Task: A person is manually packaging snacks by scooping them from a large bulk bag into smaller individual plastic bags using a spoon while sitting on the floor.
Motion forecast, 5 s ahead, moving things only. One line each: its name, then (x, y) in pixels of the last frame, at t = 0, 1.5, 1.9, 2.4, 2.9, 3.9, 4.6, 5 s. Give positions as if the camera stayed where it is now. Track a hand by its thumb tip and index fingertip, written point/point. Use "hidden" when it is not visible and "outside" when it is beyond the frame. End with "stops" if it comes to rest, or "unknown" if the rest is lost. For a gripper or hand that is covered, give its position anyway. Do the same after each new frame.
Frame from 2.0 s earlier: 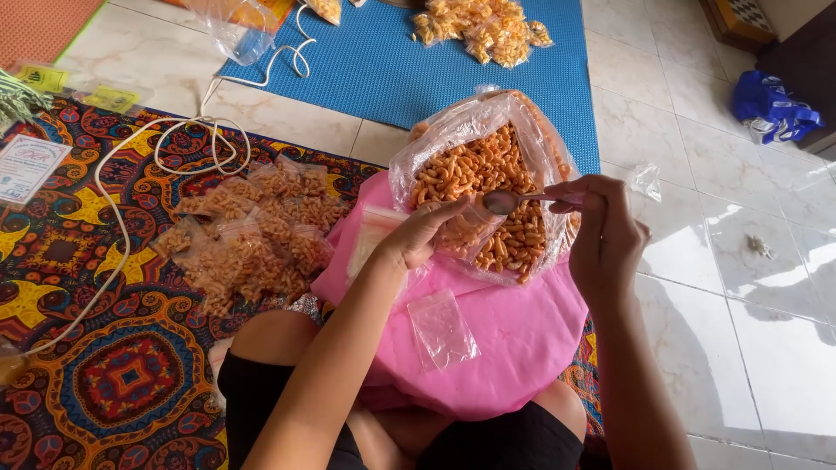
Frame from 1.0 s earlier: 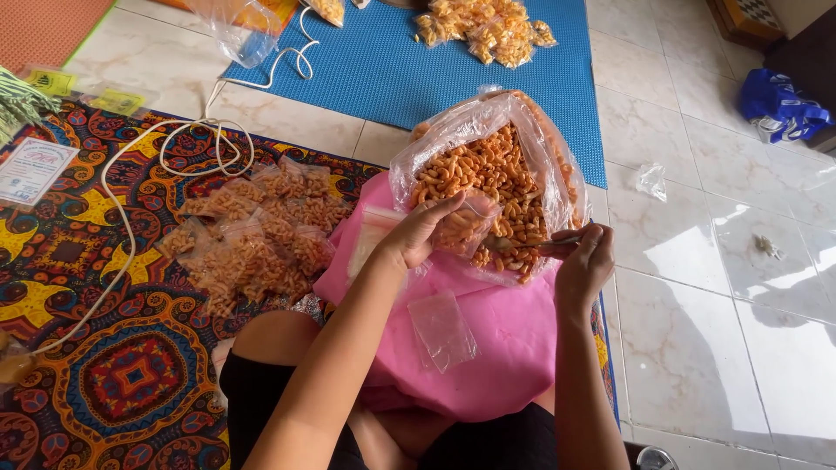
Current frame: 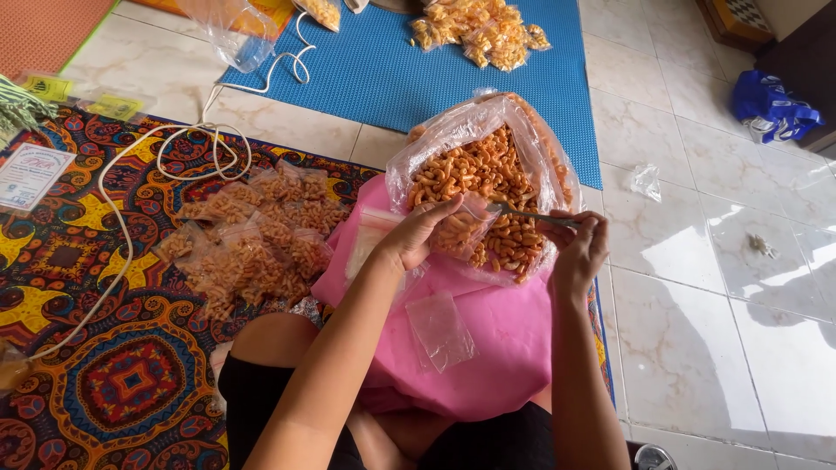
metal spoon: (533, 215) (535, 186) (531, 194) (535, 201) hidden hidden hidden hidden
small clear zip bag: (462, 227) (469, 232) (471, 234) (470, 238) (474, 235) (476, 237) (486, 249) (463, 258)
left hand: (461, 193)/(471, 210) (471, 200)/(475, 219) (466, 199)/(467, 222) (470, 199)/(480, 216) (485, 227)/(491, 215) (476, 212)/(488, 216) (499, 246)/(500, 239) (456, 234)/(462, 241)
right hand: (596, 221)/(579, 215) (609, 156)/(581, 159) (613, 163)/(585, 170) (620, 172)/(591, 179) (502, 239)/(502, 227) (504, 243)/(505, 244) (517, 259)/(520, 262) (503, 268)/(507, 272)

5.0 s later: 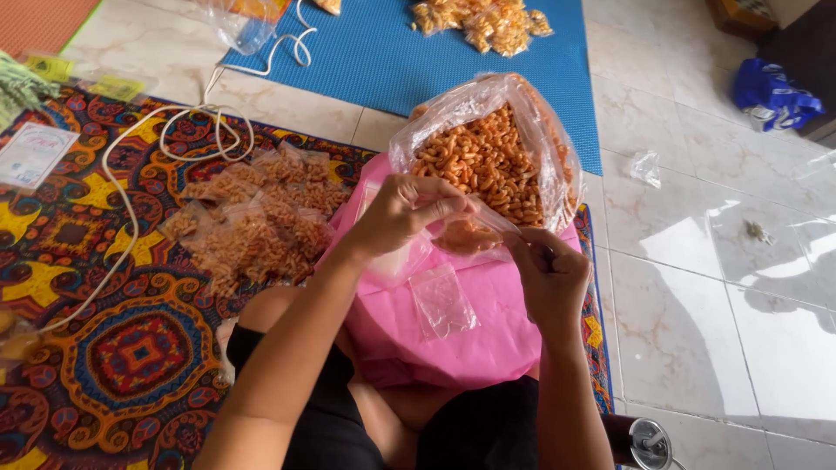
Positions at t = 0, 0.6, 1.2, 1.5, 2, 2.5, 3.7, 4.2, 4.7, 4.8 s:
metal spoon: hidden hidden hidden hidden hidden hidden (549, 209) (584, 223) hidden hidden
small clear zip bag: (470, 228) (255, 227) hidden hidden hidden hidden hidden hidden hidden hidden
small clear zip bag: hidden hidden hidden hidden hidden hidden hidden (445, 240) (480, 238) (477, 241)
large clear bag of orange snacks: (486, 163) (486, 163) (495, 177) (513, 162) (501, 171) (501, 161) stops
left hand: (465, 204)/(470, 211) (238, 229)/(233, 244) (445, 119)/(437, 118) (480, 71)/(492, 67) (470, 102)/(472, 106) (460, 113)/(448, 85) (440, 283)/(435, 279) (457, 244)/(469, 230) (487, 235)/(498, 232) (475, 239)/(479, 235)
right hand: (508, 239)/(512, 244) (570, 236)/(568, 243) (575, 187)/(569, 200) (602, 170)/(595, 174) (579, 174)/(569, 184) (640, 172)/(619, 178) (585, 224)/(564, 222) (647, 234)/(597, 241) (492, 252)/(495, 253) (508, 251)/(514, 242)

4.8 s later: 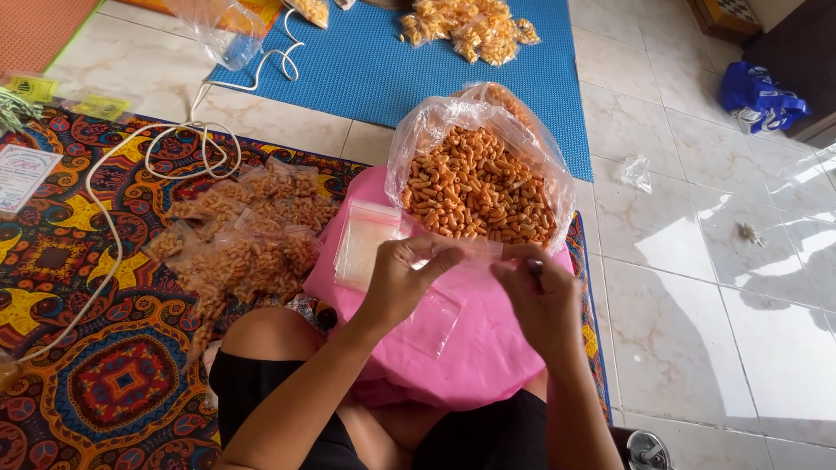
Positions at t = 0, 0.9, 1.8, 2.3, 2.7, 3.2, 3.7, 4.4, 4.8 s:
metal spoon: hidden hidden (527, 209) (534, 215) (580, 190) (533, 167) (542, 173) (519, 198) (543, 196)
small clear zip bag: (462, 258) (474, 278) (449, 186) (456, 182) (468, 222) (468, 225) (465, 223) (445, 196) (456, 200)
left hand: (460, 257)/(464, 253) (484, 298)/(494, 267) (448, 160)/(455, 153) (459, 153)/(467, 150) (472, 188)/(483, 199) (475, 193)/(480, 210) (470, 195)/(479, 202) (436, 168)/(440, 168) (456, 171)/(466, 180)
right hand: (495, 267)/(501, 259) (481, 297)/(480, 272) (561, 211)/(540, 210) (582, 220)/(566, 214) (643, 181)/(627, 179) (570, 136)/(558, 137) (598, 146)/(586, 143) (549, 195)/(532, 192) (597, 202)/(586, 194)

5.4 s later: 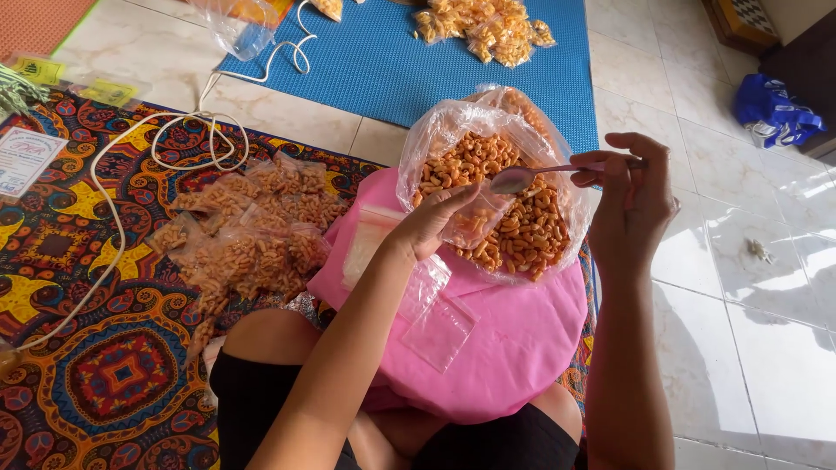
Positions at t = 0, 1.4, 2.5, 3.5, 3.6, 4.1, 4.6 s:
metal spoon: (559, 168) (553, 224) (539, 186) (537, 226) (542, 227) (582, 185) (555, 178)
small clear zip bag: (475, 217) (461, 197) (474, 221) (461, 197) (461, 198) (474, 218) (475, 220)
left hand: (479, 184)/(489, 195) (457, 164)/(467, 179) (470, 188)/(480, 198) (454, 165)/(465, 181) (453, 165)/(467, 181) (472, 189)/(498, 195) (469, 192)/(495, 195)
right hand: (619, 156)/(610, 139) (612, 220)/(600, 213) (594, 167)/(582, 161) (597, 229)/(576, 225) (606, 232)/(585, 229) (675, 180)/(651, 178) (630, 166)/(611, 156)

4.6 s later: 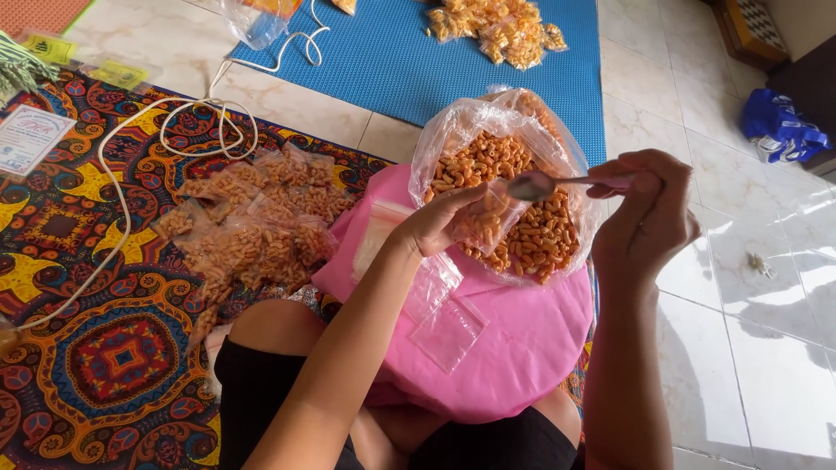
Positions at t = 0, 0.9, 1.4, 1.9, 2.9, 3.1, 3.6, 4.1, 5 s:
metal spoon: (575, 180) (544, 243) (540, 216) (543, 212) (564, 179) (549, 186) (606, 186) (541, 204) (579, 188)
small clear zip bag: (487, 218) (472, 197) (470, 195) (470, 193) (486, 218) (488, 225) (482, 209) (472, 197) (481, 218)
left hand: (484, 190)/(508, 195) (463, 164)/(485, 169) (460, 162)/(483, 166) (462, 161)/(481, 173) (489, 187)/(493, 205) (495, 187)/(496, 204) (482, 182)/(505, 188) (467, 161)/(473, 184) (482, 183)/(500, 203)
right hand: (652, 172)/(633, 160) (625, 221)/(598, 220) (601, 220)/(583, 216) (604, 225)/(586, 217) (629, 162)/(603, 163) (611, 166)/(586, 168) (716, 176)/(688, 172) (602, 203)/(578, 203) (676, 181)/(645, 181)

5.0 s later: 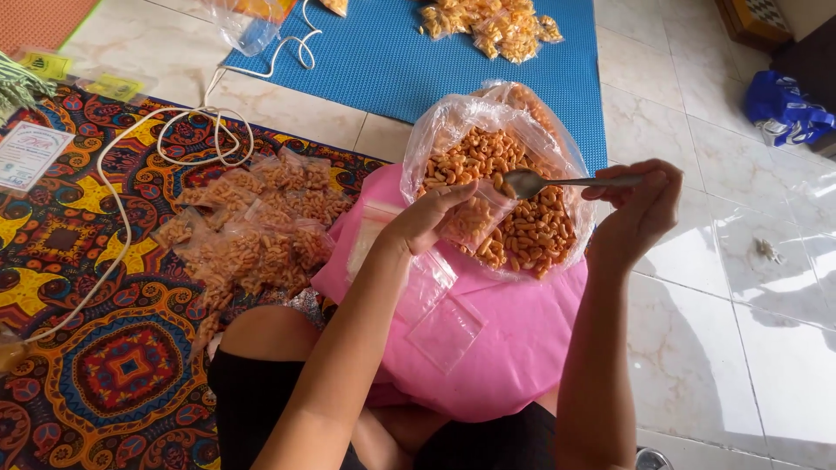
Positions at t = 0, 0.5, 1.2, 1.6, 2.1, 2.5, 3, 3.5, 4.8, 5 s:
metal spoon: (572, 181) (543, 182) (542, 198) (541, 203) (564, 180) (577, 175) (558, 184) (554, 190) hidden hidden
left hand: (475, 179)/(494, 199) (479, 186)/(490, 201) (465, 167)/(466, 188) (464, 168)/(471, 190) (474, 180)/(487, 197) (473, 190)/(499, 193) (472, 193)/(491, 202) (473, 194)/(487, 206) (500, 214)/(496, 207) (498, 209)/(497, 202)
right hand: (669, 171)/(638, 172) (609, 158)/(586, 161) (606, 195)/(583, 192) (610, 209)/(590, 204) (664, 174)/(638, 172) (670, 172)/(649, 165) (655, 176)/(632, 172) (658, 168)/(635, 170) (494, 212)/(498, 211) (498, 212)/(499, 213)

